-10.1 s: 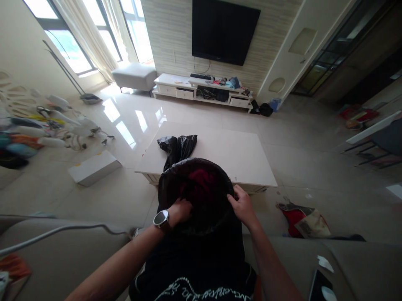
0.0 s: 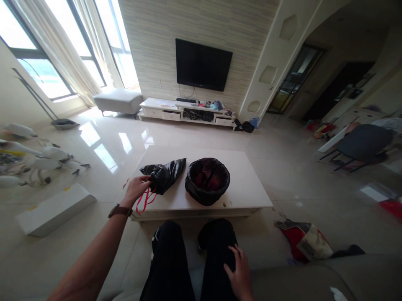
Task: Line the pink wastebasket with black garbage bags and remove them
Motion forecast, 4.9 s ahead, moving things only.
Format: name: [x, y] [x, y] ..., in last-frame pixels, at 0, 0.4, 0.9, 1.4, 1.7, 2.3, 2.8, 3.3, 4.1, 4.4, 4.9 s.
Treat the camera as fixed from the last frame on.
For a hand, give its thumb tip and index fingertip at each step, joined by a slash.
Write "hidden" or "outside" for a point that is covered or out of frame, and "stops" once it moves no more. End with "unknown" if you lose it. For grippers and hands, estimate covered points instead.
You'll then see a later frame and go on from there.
black garbage bag with red drawstring: hidden [163, 182] [163, 181] [164, 181] [163, 180] [162, 183] [164, 184] [160, 187] [158, 190] [160, 196] [157, 196]
right hand: [228, 262]/[229, 248] [228, 262]/[229, 248] [228, 262]/[229, 248] [226, 262]/[225, 247] [185, 235]/[180, 226] [176, 197]/[171, 192] [183, 195]/[178, 187] [196, 190]/[192, 183] [183, 188]/[182, 187] [186, 192]/[186, 188] [195, 191]/[192, 185]

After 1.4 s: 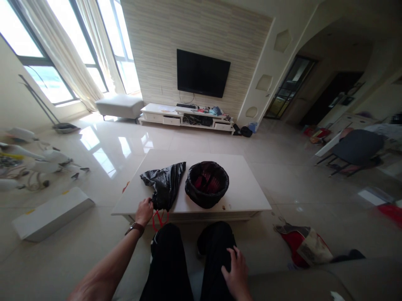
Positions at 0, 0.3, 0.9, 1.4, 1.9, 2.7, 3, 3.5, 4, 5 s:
black garbage bag with red drawstring: [164, 184] [164, 183] [163, 185] [164, 186] [161, 189] [159, 192] [160, 197] [158, 198] [154, 192] [154, 199]
left hand: [150, 201]/[153, 202] [153, 199]/[155, 201] [146, 203]/[144, 204] [148, 197]/[146, 198] [121, 213]/[121, 210] [137, 209]/[135, 198] [141, 201]/[143, 197] [120, 204]/[121, 202] [103, 210]/[101, 205] [108, 212]/[108, 209]
right hand: [226, 264]/[224, 250] [185, 237]/[180, 228] [176, 199]/[171, 193] [183, 196]/[179, 188] [196, 192]/[192, 185] [183, 190]/[183, 189] [187, 193]/[186, 190] [195, 193]/[192, 187] [202, 193]/[199, 188] [197, 188]/[196, 185]

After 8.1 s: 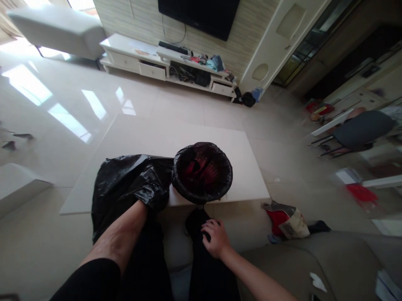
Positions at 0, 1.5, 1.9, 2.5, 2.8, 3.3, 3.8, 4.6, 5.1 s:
black garbage bag with red drawstring: hidden hidden hidden [128, 187] [131, 185] [110, 149] [119, 157] stops
plastic water bottle with green cap: hidden hidden hidden hidden [113, 205] [110, 187] [135, 212] [186, 260] [236, 183]
right hand: [204, 237]/[200, 234] [210, 235]/[205, 231] [210, 234]/[204, 231] [211, 231]/[206, 230] [211, 231]/[206, 230] [211, 231]/[206, 230] [211, 230]/[206, 230] [211, 272]/[198, 239] [253, 195]/[253, 181]

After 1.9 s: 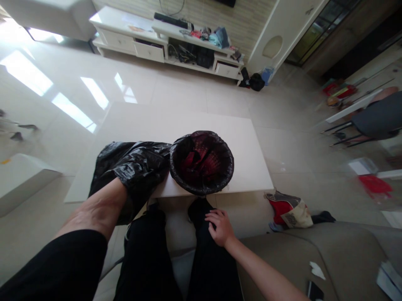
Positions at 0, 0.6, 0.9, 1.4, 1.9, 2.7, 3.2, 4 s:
black garbage bag with red drawstring: hidden [127, 178] [130, 176] [103, 139] [114, 148] stops
plastic water bottle with green cap: hidden hidden [109, 196] [103, 179] [130, 205] [181, 253] [234, 179] [201, 166]
right hand: [209, 225]/[203, 222] [210, 223]/[205, 221] [210, 222]/[206, 221] [211, 222]/[205, 221] [210, 221]/[205, 221] [202, 276]/[191, 237] [253, 197]/[254, 178] [199, 163]/[202, 159]

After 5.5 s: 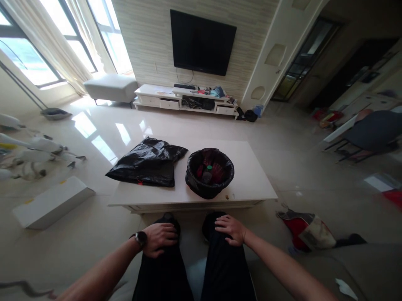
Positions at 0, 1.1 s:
right hand: [226, 242]/[214, 231] [234, 242]/[222, 229]

